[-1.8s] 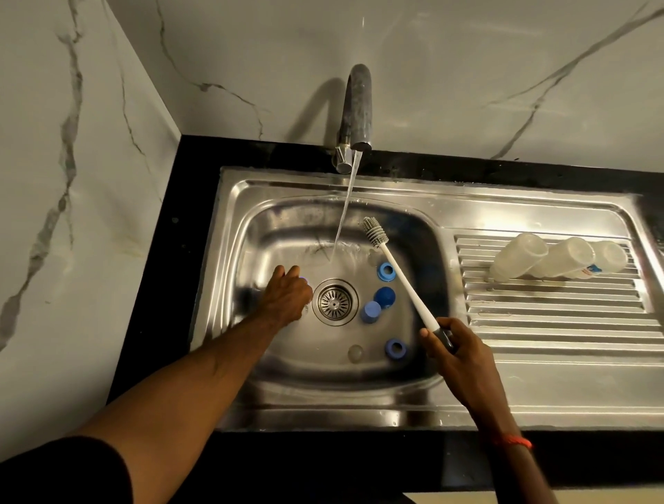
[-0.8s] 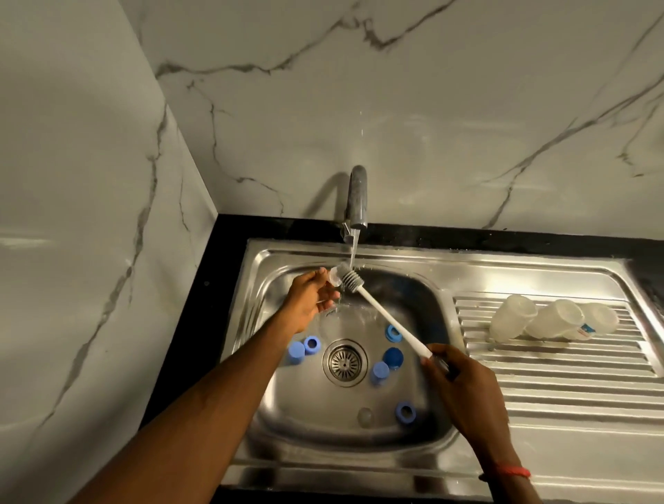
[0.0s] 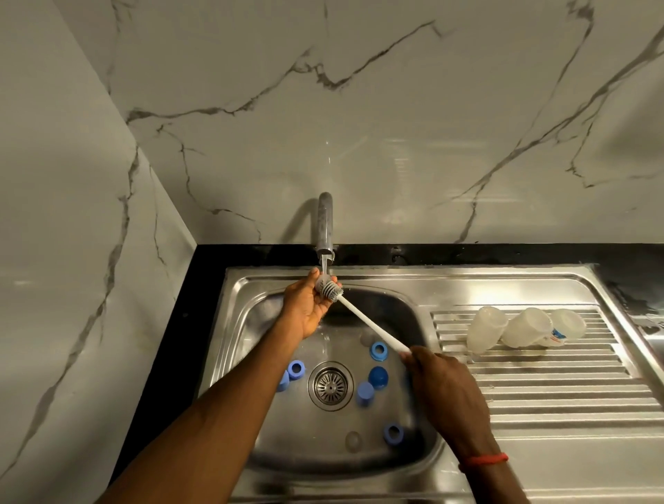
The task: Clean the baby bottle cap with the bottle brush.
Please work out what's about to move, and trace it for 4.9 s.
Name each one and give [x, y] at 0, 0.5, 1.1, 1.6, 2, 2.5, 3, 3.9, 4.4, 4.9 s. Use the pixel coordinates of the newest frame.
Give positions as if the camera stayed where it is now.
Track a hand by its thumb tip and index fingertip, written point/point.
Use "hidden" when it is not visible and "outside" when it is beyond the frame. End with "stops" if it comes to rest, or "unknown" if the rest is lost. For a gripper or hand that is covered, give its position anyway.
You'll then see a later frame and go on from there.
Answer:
white bottle brush with grey bristles: [380, 331] [374, 321] [361, 332] [362, 333] [378, 325] [360, 327] [364, 325] [362, 334] [370, 335] [367, 327]
left hand: [319, 272]/[325, 276] [306, 267]/[325, 270] [314, 264]/[330, 269] [309, 260]/[327, 266] [316, 260]/[333, 272] [294, 261]/[337, 284] [298, 262]/[337, 282] [321, 274]/[326, 278] [314, 269]/[317, 277] [332, 280]/[337, 280]
right hand: [405, 356]/[409, 365] [398, 365]/[407, 337] [385, 343]/[371, 371] [377, 363]/[380, 376] [396, 358]/[391, 366] [378, 359]/[381, 355] [376, 346]/[378, 355] [379, 367]/[383, 372] [384, 366]/[384, 388] [376, 355]/[376, 369]

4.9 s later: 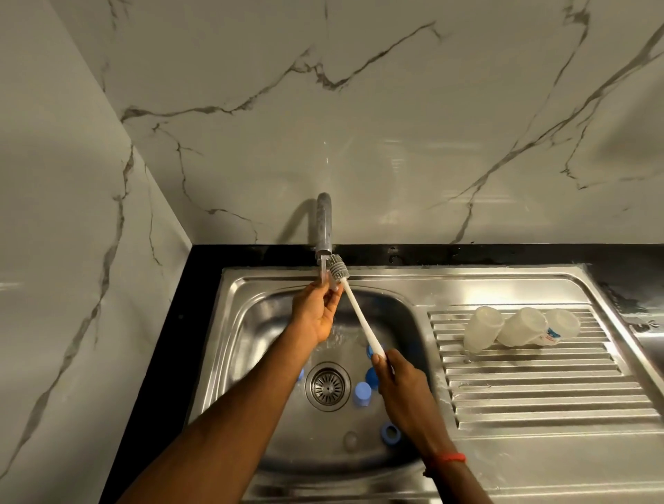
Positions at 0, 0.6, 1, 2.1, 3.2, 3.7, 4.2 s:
white bottle brush with grey bristles: [366, 327] [355, 337] [358, 331] [361, 342] [399, 333] [373, 352] [367, 337]
left hand: [331, 281]/[335, 280] [320, 280]/[321, 276] [318, 282]/[326, 281] [317, 276]/[323, 272] [319, 286]/[327, 280] [318, 280]/[326, 274] [328, 277]/[334, 274]
right hand: [375, 355]/[375, 370] [370, 369]/[372, 383] [368, 355]/[368, 375] [380, 374]/[381, 384] [420, 362]/[427, 337] [395, 353]/[378, 383] [378, 359]/[380, 366]

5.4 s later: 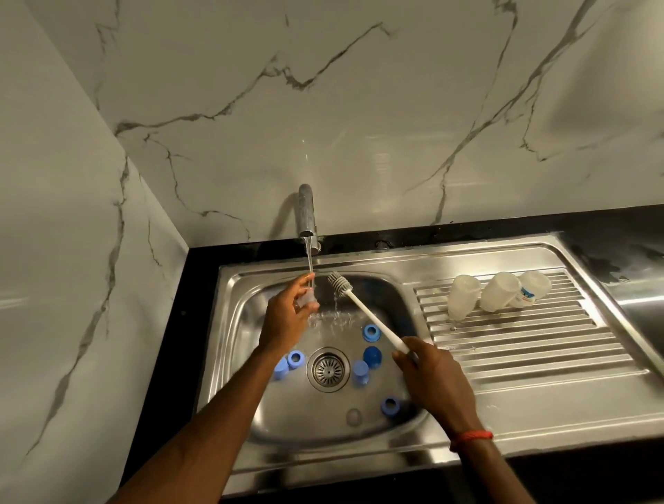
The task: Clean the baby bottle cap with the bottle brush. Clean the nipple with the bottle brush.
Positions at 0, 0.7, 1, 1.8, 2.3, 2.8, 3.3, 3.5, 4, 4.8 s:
white bottle brush with grey bristles: [384, 329] [422, 329] [458, 325] [539, 347] [476, 330] [424, 336] [445, 324] [462, 317] [474, 314] [462, 319]
clear baby bottle nipple: [306, 298] [391, 321] [432, 329] [469, 336] stops
translucent baby bottle: [463, 296] [463, 296] [463, 296] [463, 296] [463, 296] [463, 296] [463, 296] [432, 271] [452, 281] [458, 293]
left hand: [315, 306]/[311, 276] [404, 330]/[395, 318] [440, 338]/[435, 325] [480, 344]/[472, 327] [420, 327]/[412, 328] [362, 372]/[358, 371] [410, 284]/[405, 286] [445, 277]/[419, 266] [454, 304]/[442, 264] [419, 311]/[404, 297]
right hand: [395, 349]/[398, 345] [435, 356]/[436, 353] [469, 355]/[470, 352] [552, 379]/[543, 373] [492, 363]/[488, 357] [440, 360]/[442, 364] [460, 355]/[458, 347] [475, 351]/[473, 342] [484, 344]/[483, 335] [471, 349]/[471, 339]

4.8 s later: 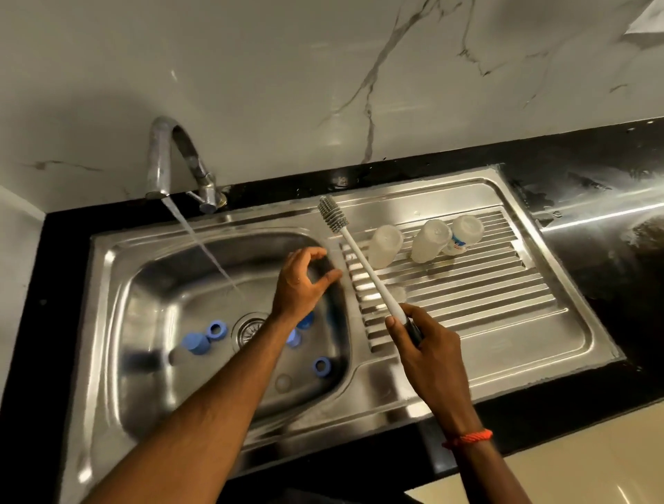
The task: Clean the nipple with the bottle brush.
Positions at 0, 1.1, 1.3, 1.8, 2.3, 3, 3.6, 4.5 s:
white bottle brush with grey bristles: [379, 285] [310, 283] [297, 272] [284, 288] [266, 311] [247, 314] [213, 342] [230, 337]
clear baby bottle nipple: [283, 383] [230, 283] [216, 257] [212, 265] [186, 290] hidden hidden hidden
left hand: [339, 272]/[324, 256] [231, 295]/[226, 288] [216, 271]/[215, 259] [207, 266]/[220, 262] [180, 282]/[191, 280] [156, 262]/[166, 264] [135, 247]/[141, 255] [126, 233]/[139, 259]
right hand: [386, 320]/[388, 307] [328, 320]/[328, 311] [316, 308]/[315, 300] [303, 313]/[310, 294] [304, 344]/[298, 315] [274, 339]/[272, 320] [233, 340]/[210, 371] [242, 344]/[240, 368]

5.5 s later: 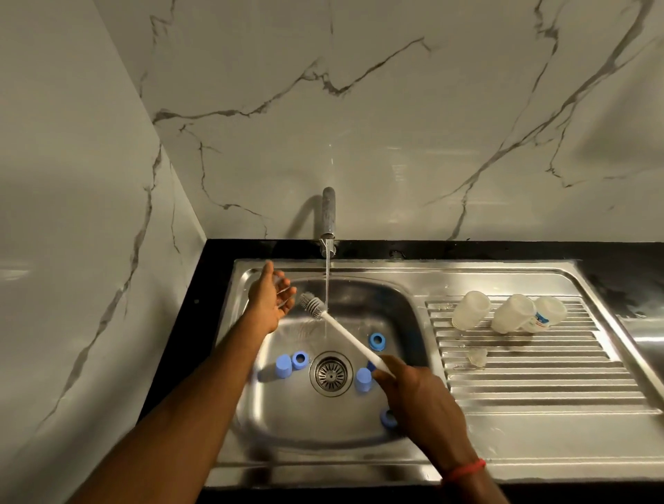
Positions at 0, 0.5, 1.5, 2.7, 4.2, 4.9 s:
white bottle brush with grey bristles: [363, 349] [359, 335] [354, 342] [351, 329] [348, 326] [350, 346]
left hand: [273, 264]/[285, 277] [314, 294]/[321, 295] [305, 290]/[317, 292] [305, 289]/[309, 286] [305, 298]/[299, 295] [303, 305]/[302, 294]
right hand: [377, 375]/[377, 358] [376, 357]/[375, 353] [369, 364]/[365, 365] [365, 352]/[362, 360] [361, 351]/[366, 359] [363, 367]/[365, 375]

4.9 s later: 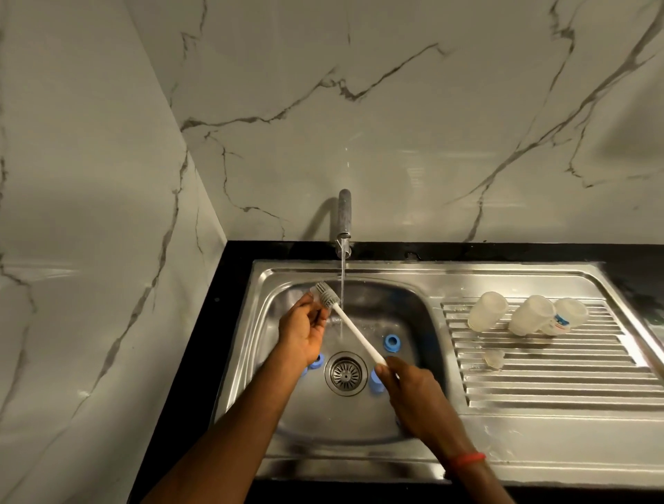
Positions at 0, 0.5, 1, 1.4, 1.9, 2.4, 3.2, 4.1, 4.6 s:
white bottle brush with grey bristles: [365, 343] [367, 345] [371, 346] [372, 348] [372, 340] [353, 348] [363, 352] [368, 351] [409, 359]
left hand: [319, 303]/[318, 292] [318, 296]/[324, 297] [305, 289]/[314, 293] [293, 286]/[306, 294] [299, 290]/[304, 286] [297, 283]/[307, 281] [290, 262]/[300, 278] [285, 282]/[292, 292] [315, 295]/[324, 290]
right hand: [378, 363]/[380, 372] [381, 367]/[381, 369] [387, 366]/[388, 373] [389, 387]/[392, 365] [388, 375]/[393, 348] [369, 358]/[367, 383] [376, 361]/[365, 374] [385, 389]/[385, 360] [422, 386]/[420, 375]

